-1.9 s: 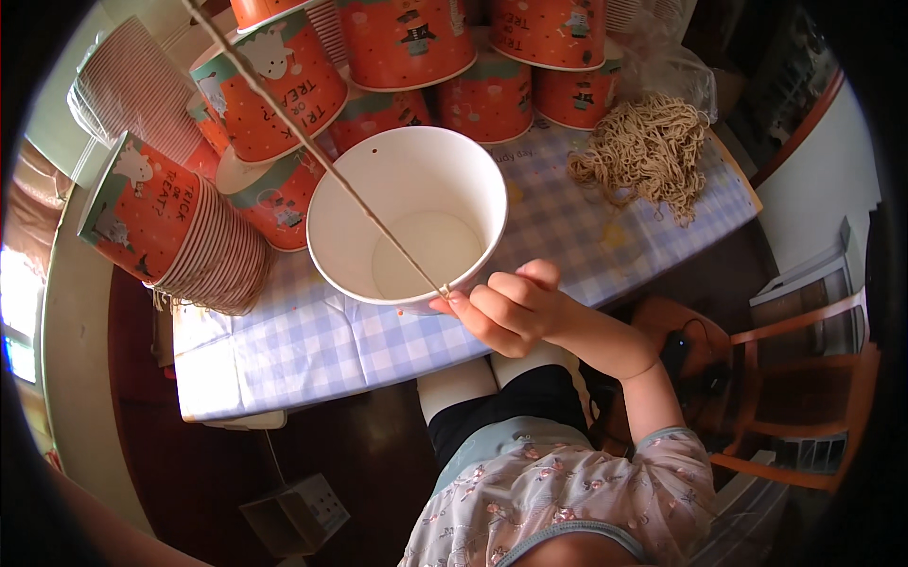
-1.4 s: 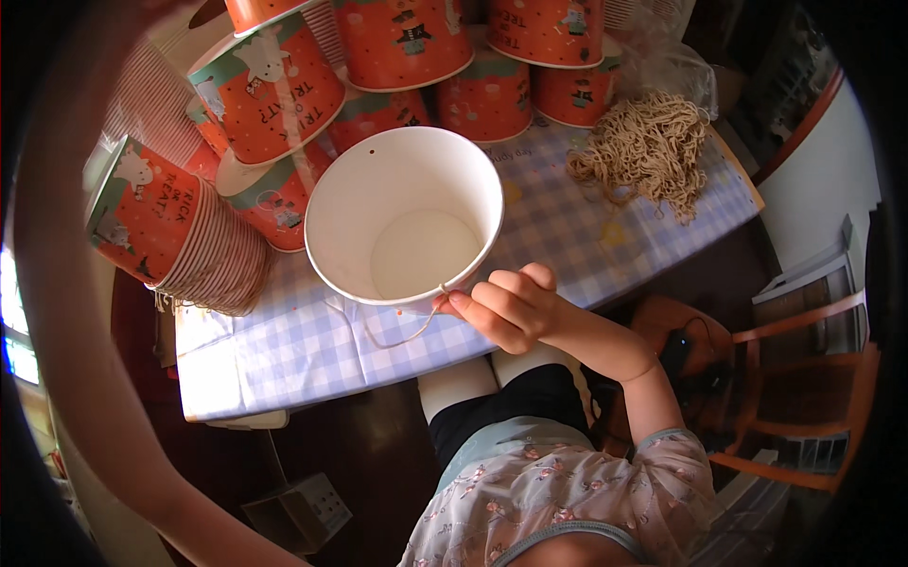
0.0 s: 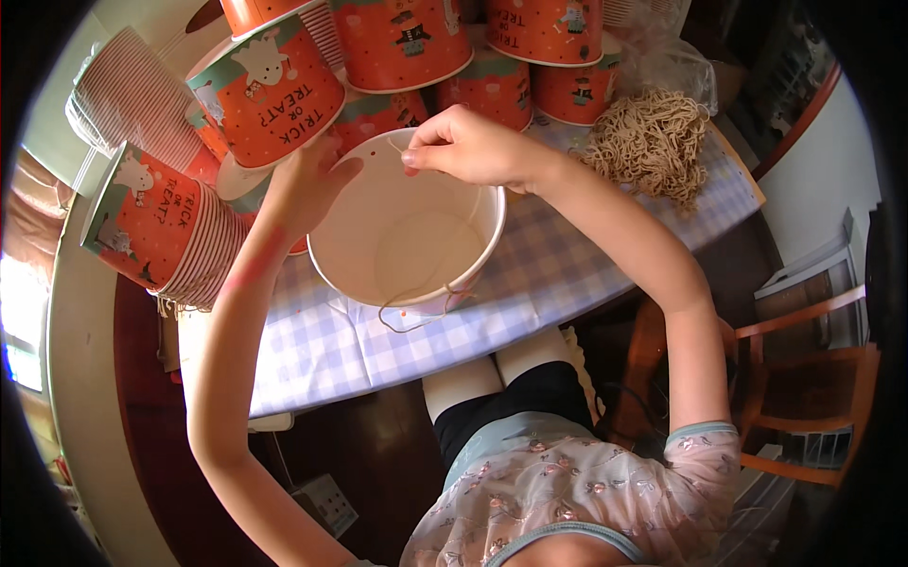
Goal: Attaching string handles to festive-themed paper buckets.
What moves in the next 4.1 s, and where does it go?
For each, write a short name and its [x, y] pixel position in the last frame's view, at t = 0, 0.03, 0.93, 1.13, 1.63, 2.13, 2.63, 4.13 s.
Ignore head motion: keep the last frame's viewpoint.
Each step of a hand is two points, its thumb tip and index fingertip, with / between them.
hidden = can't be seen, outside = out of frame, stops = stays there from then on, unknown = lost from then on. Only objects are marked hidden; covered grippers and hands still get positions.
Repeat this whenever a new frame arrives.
paper bucket with white interior: [407, 223] [406, 224] [462, 270] [460, 279] [467, 284] [469, 288] [471, 290] [465, 284]
beige twine string: [443, 262] [442, 264] [511, 299] [523, 286] [504, 314] [500, 298] [500, 301] [497, 289]
left hand: [354, 155]/[338, 150] [348, 164]/[335, 164] [362, 261]/[373, 271] [349, 260]/[360, 290] [344, 265]/[356, 253] [354, 278]/[360, 260] [354, 277]/[361, 258] [300, 242]/[300, 232]
right hand: [404, 169]/[405, 178] [403, 169]/[406, 176] [310, 245]/[326, 250] [392, 239]/[412, 249] [393, 263]/[408, 270] [393, 265]/[413, 271] [386, 263]/[396, 269] [383, 258]/[393, 259]

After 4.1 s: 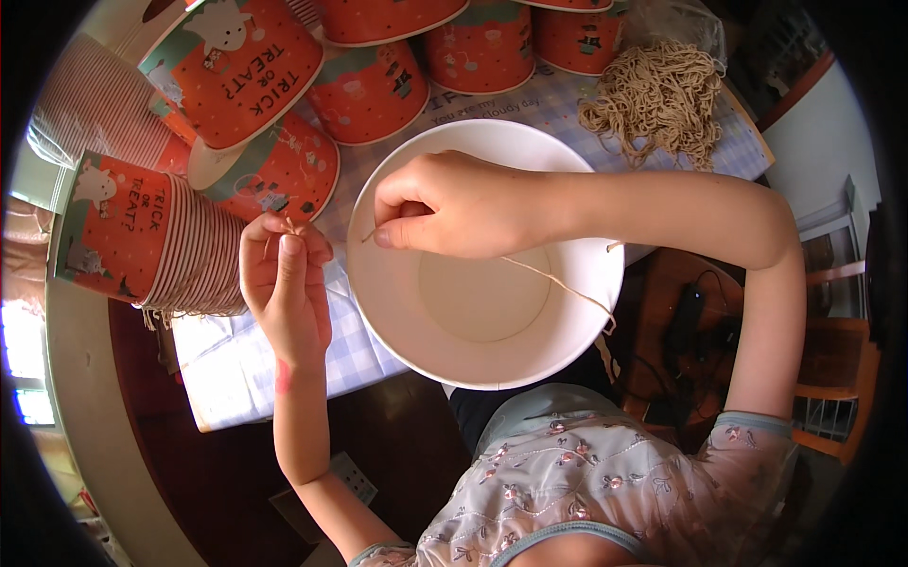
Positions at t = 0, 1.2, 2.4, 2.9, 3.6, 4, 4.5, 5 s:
paper bucket with white interior: [485, 262] [483, 261] [480, 261] [474, 261] [474, 267] [475, 261] [473, 261] [470, 272]
beige twine string: [522, 266] [538, 258] [479, 285] [482, 277] [504, 279] [483, 267] [478, 272] [475, 290]
left hand: [284, 233]/[282, 220] [343, 218]/[345, 199] [358, 229]/[315, 216] [355, 229]/[314, 222] [339, 220]/[318, 207] [346, 238]/[321, 221] [364, 255]/[364, 237] [349, 252]/[347, 238]
right hand: [386, 240]/[397, 238] [371, 229]/[390, 223] [382, 230]/[378, 216] [390, 233]/[374, 222] [406, 224]/[395, 208] [392, 230]/[393, 214] [390, 232]/[384, 209] [382, 247]/[379, 232]

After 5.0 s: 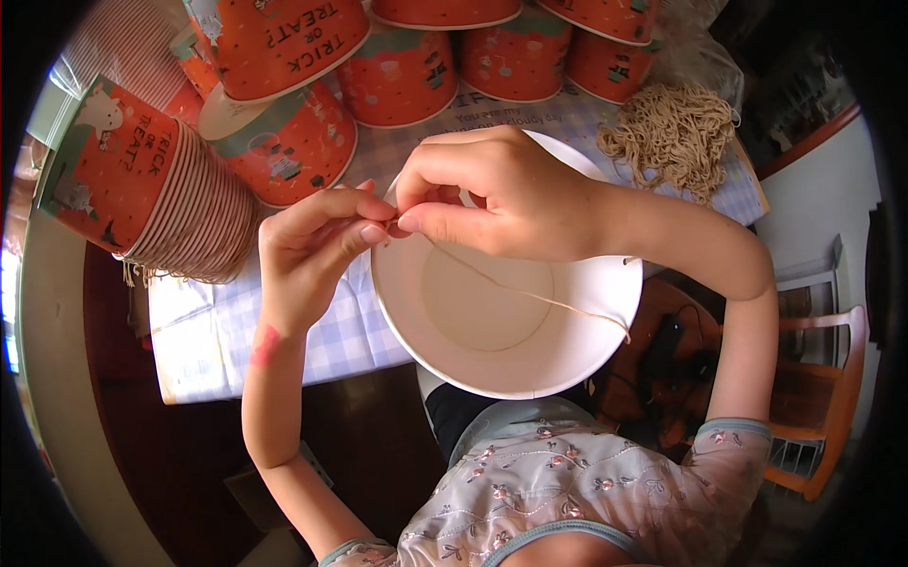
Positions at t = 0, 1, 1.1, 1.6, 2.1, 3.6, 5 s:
beige twine string: [508, 286] [489, 294] [490, 295] [532, 288] [503, 284] [529, 287] [507, 267]
left hand: [379, 230]/[380, 214] [375, 239]/[346, 211] [379, 242]/[347, 215] [381, 229]/[364, 216] [346, 213]/[353, 198] [376, 225]/[383, 214] [402, 284]/[406, 285]
right hand: [421, 228]/[419, 213] [416, 246]/[420, 241] [417, 248]/[420, 242] [413, 238]/[419, 231] [392, 221]/[372, 190] [416, 222]/[424, 219] [380, 235]/[409, 223]

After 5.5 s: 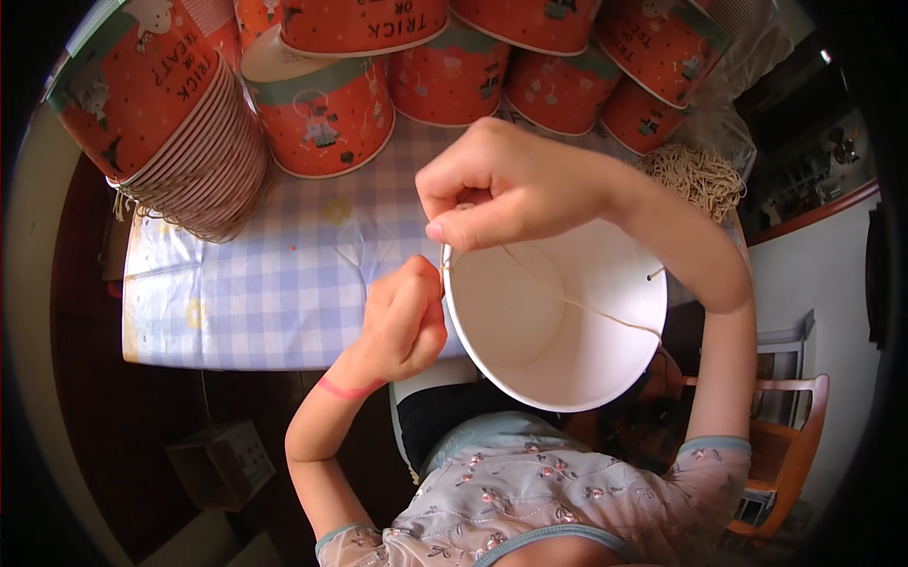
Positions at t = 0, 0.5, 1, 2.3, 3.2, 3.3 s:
beige twine string: [553, 291] [563, 289] [556, 288] [540, 318] [544, 278] [545, 278]
left hand: [420, 303]/[432, 299] [396, 290]/[398, 309] [372, 298]/[377, 315] [410, 230]/[440, 214] [415, 250]/[410, 238] [417, 250]/[413, 237]
right hand: [446, 240]/[476, 230] [483, 244]/[509, 240] [487, 251]/[512, 246] [492, 295]/[501, 277] [458, 227]/[473, 217] [456, 223]/[471, 214]

